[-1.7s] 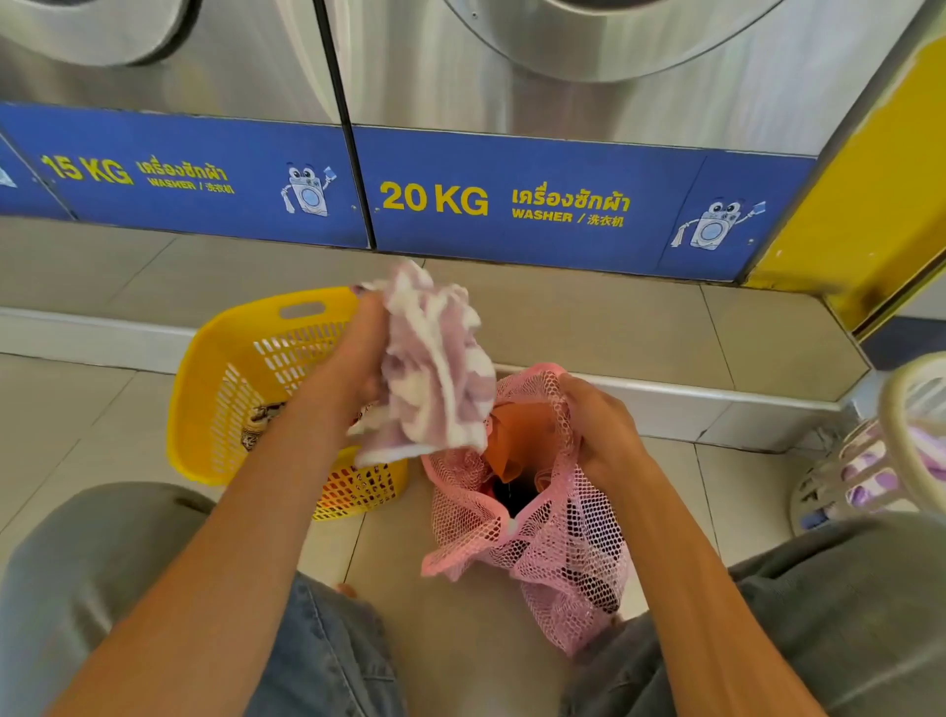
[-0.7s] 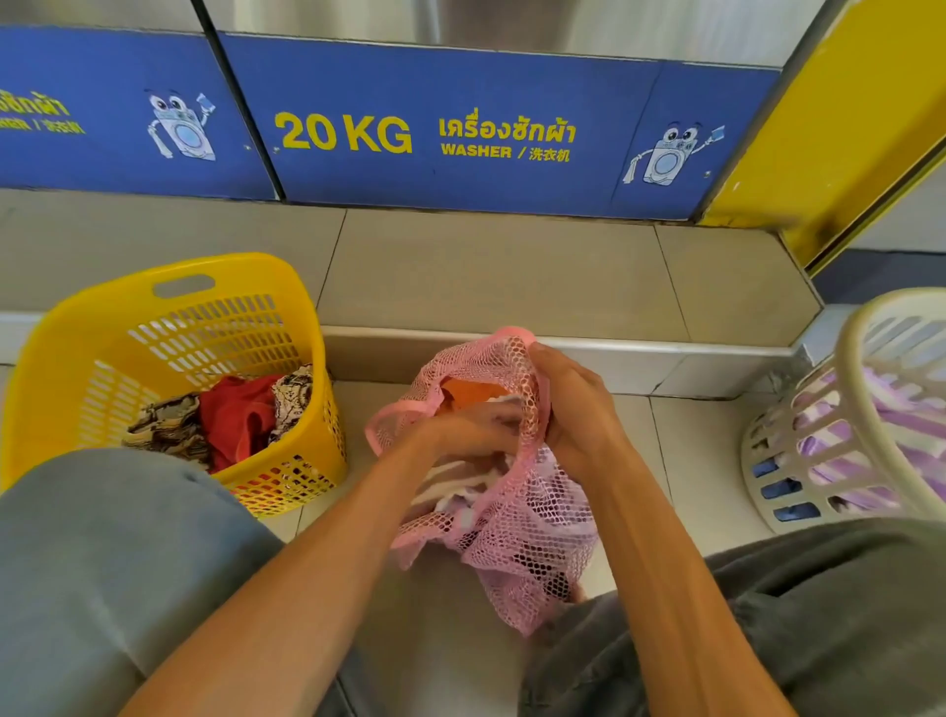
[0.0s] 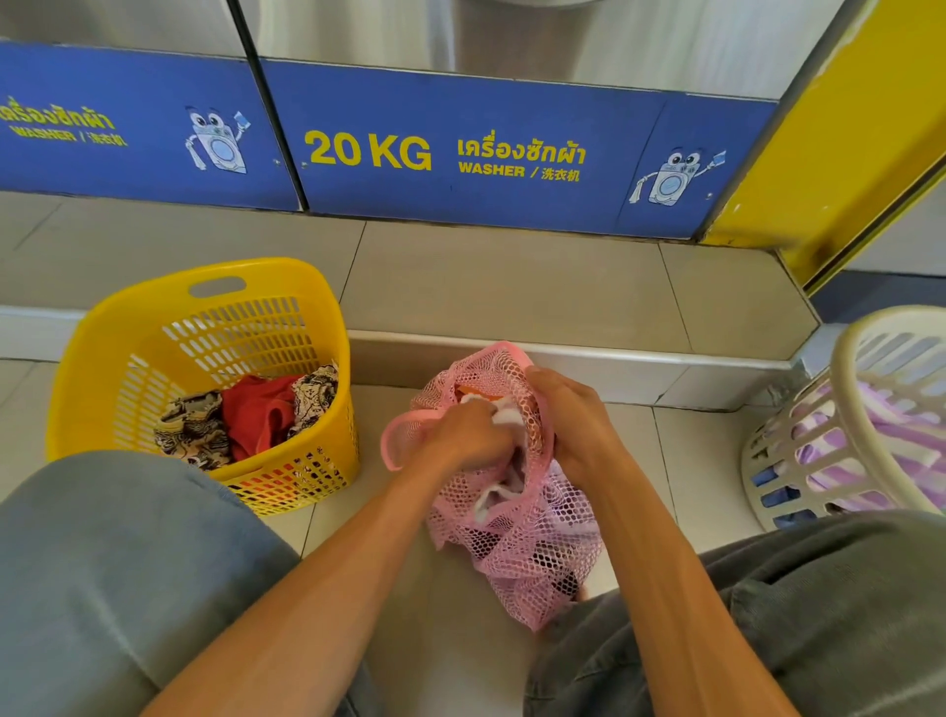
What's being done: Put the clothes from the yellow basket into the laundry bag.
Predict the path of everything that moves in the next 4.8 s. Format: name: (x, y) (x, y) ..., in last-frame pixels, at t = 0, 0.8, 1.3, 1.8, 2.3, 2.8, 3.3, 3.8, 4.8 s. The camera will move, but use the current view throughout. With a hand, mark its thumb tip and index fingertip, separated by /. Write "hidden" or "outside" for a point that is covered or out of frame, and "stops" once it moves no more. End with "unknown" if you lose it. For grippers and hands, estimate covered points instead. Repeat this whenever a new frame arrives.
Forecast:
pink mesh laundry bag: (510, 495) (494, 511) (473, 518) (459, 505) (462, 486) (466, 493) (469, 508) (476, 511) (484, 508)
mauve and white striped towel: (500, 466) (472, 472) (449, 475) (434, 474) (440, 463) (445, 463) (448, 473) (458, 471) (464, 471)
black and white patterned shorts: (200, 426) (200, 426) (200, 426) (200, 426) (200, 426) (284, 423) (262, 346) (329, 403) (434, 445)
left hand: (516, 429)/(511, 436) (453, 562)/(460, 524) (444, 528)/(413, 458) (306, 352)/(305, 314) (338, 427)/(328, 394) (327, 436)/(319, 413) (216, 314)/(224, 297) (353, 396)/(336, 360) unknown
right hand: (527, 378)/(510, 378) (488, 384)/(472, 390) (483, 370)/(470, 379) (466, 368)/(454, 375) (472, 368)/(463, 370) (479, 369)/(468, 372) (483, 367)/(474, 371) (493, 369)/(485, 373) (504, 366)/(492, 371)

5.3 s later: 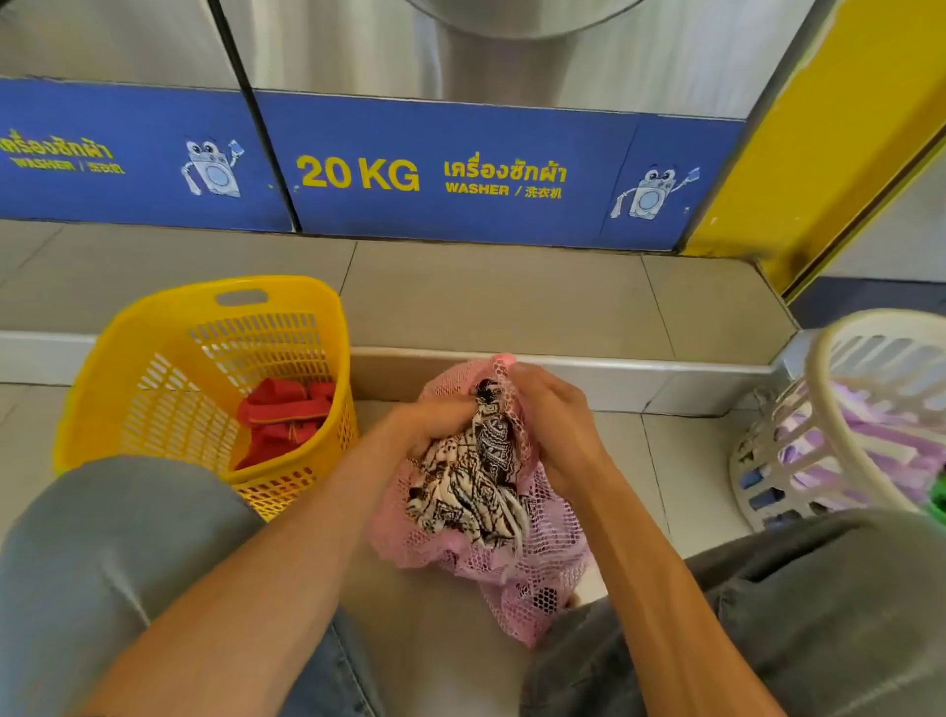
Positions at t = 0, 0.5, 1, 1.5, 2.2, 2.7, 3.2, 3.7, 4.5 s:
pink mesh laundry bag: (500, 517) (512, 497) (502, 490) (468, 507) (448, 492) (449, 468) (455, 461) (458, 490) (496, 524)
black and white patterned shorts: (473, 473) (497, 418) (508, 425) (438, 446) (399, 421) (385, 381) (400, 375) (423, 432) hidden
red cloth: (285, 418) (285, 418) (285, 418) (285, 418) (285, 418) (289, 425) (282, 441) (228, 326) (455, 439)
left hand: (498, 415)/(505, 426) (489, 360)/(487, 375) (518, 428)/(476, 392) (439, 405)/(432, 388) (336, 404)/(290, 372) (334, 443)/(303, 409) (298, 412)/(297, 397) (194, 307)/(194, 279) (462, 415)/(456, 388)
right hand: (507, 368)/(491, 373) (546, 382)/(531, 386) (545, 363)/(529, 360) (488, 373)/(477, 380) (445, 379)/(437, 389) (441, 386)/(430, 389) (447, 385)/(433, 385) (466, 344)/(459, 345) (516, 360)/(495, 383)

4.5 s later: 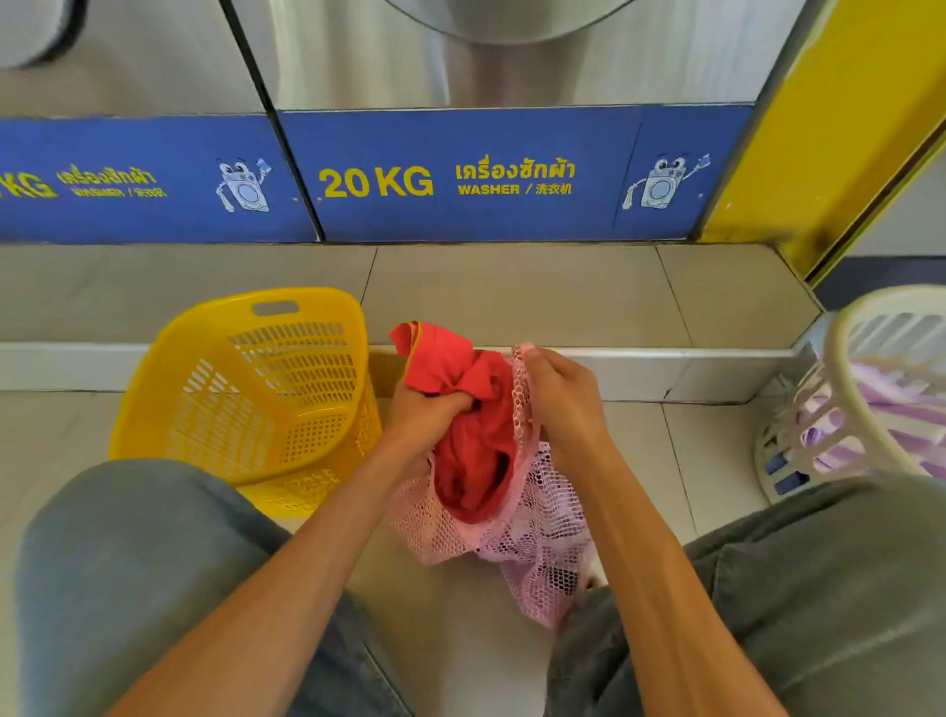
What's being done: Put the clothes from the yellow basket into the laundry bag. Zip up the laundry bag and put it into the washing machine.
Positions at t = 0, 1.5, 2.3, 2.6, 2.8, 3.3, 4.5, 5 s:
pink mesh laundry bag: (510, 503) (490, 503) (497, 498) (483, 501) (476, 507) (478, 479) (466, 503) (465, 503)
black and white patterned shorts: hidden (488, 410) (493, 419) (463, 452) (439, 486) (490, 423) (452, 472) (448, 473)
red cloth: (467, 421) (460, 472) (448, 486) (417, 513) (392, 548) (406, 483) (372, 514) (367, 517)
left hand: (476, 402)/(470, 377) (494, 544)/(454, 493) (484, 415)/(467, 444) (422, 357)/(434, 352) (424, 363)/(423, 346) (429, 328)/(440, 313) (443, 348)/(450, 371) (451, 365)/(445, 367)
right hand: (525, 349)/(506, 371) (517, 359)/(507, 353) (519, 371)/(504, 370) (529, 426)/(535, 440) (508, 453)/(511, 454) (550, 363)/(551, 363) (460, 380)/(462, 369) (460, 374)/(453, 370)

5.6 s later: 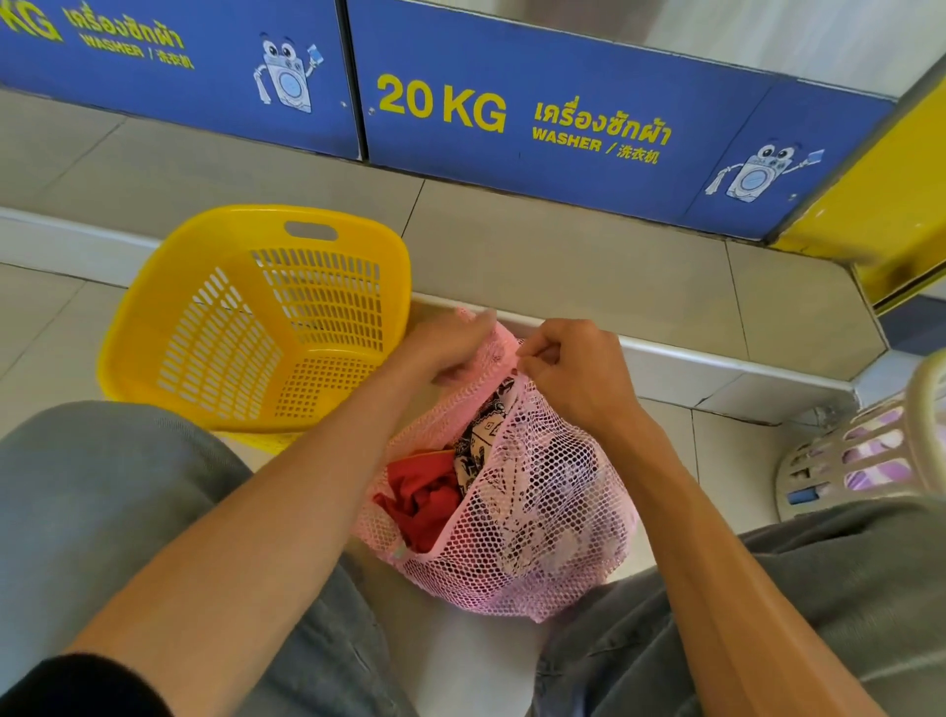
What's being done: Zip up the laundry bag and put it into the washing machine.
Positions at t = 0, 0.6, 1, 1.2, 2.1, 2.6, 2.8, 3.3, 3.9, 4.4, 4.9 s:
pink mesh laundry bag: (503, 480) (509, 480) (502, 512) (504, 508) (493, 511) (496, 506) (499, 507) (503, 506) (500, 506) (504, 498) (494, 491)
black and white patterned shorts: (500, 458) (520, 528) (519, 515) (517, 513) (510, 523) (516, 521) (516, 522) (516, 516) (501, 532) (526, 464) (505, 470)
red cloth: (423, 498) (407, 516) (427, 492) (419, 505) (409, 529) (415, 508) (417, 514) (420, 506) (427, 555) (434, 562) hidden
left hand: (499, 310)/(479, 357) (477, 302)/(473, 339) (396, 505)/(424, 476) (447, 501)/(433, 465) (413, 511)/(431, 464) (394, 486)/(366, 478) (428, 490)/(373, 486) (394, 507)/(387, 476) (453, 403)/(447, 421) (445, 469)/(420, 481) (387, 517)/(396, 518)
right hand: (529, 362)/(521, 361) (457, 480)/(450, 483) (502, 409)/(491, 420) (474, 412)/(465, 417) (460, 420)/(456, 424) (456, 418)/(451, 426) (453, 422)/(448, 428) (473, 401)/(467, 404) (453, 448)/(444, 457) (433, 508)/(423, 517) (396, 531)/(382, 533)

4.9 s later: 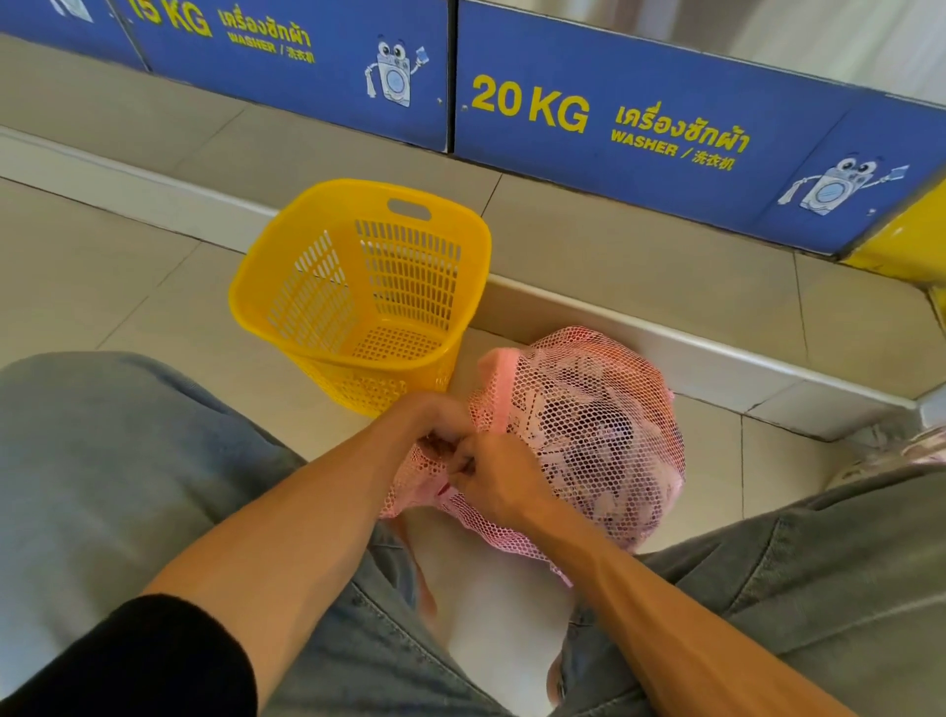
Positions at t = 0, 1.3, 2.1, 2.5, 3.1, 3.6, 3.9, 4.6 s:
pink mesh laundry bag: (550, 446) (554, 449) (569, 438) (658, 362) (634, 235) (621, 238) (610, 230) (651, 138)
black and white patterned shorts: (562, 429) (549, 440) (543, 432) (604, 341) (607, 220) (590, 214) (582, 208) (620, 126)
red cloth: hidden (481, 509) (485, 487) (549, 396) (556, 268) (563, 272) (567, 275) hidden
left hand: (451, 459)/(460, 459) (543, 456)/(486, 427) (537, 402)/(516, 397) (584, 269)/(571, 268) (590, 185)/(555, 187) (589, 277)/(583, 213) (569, 251)/(574, 194) (588, 155)/(607, 129)
right hand: (460, 469)/(447, 469) (630, 415)/(670, 451) (640, 386)/(646, 401) (784, 317)/(805, 323) (719, 186)/(729, 193) (688, 220)/(705, 181) (628, 266)/(682, 195) (704, 148)/(728, 124)

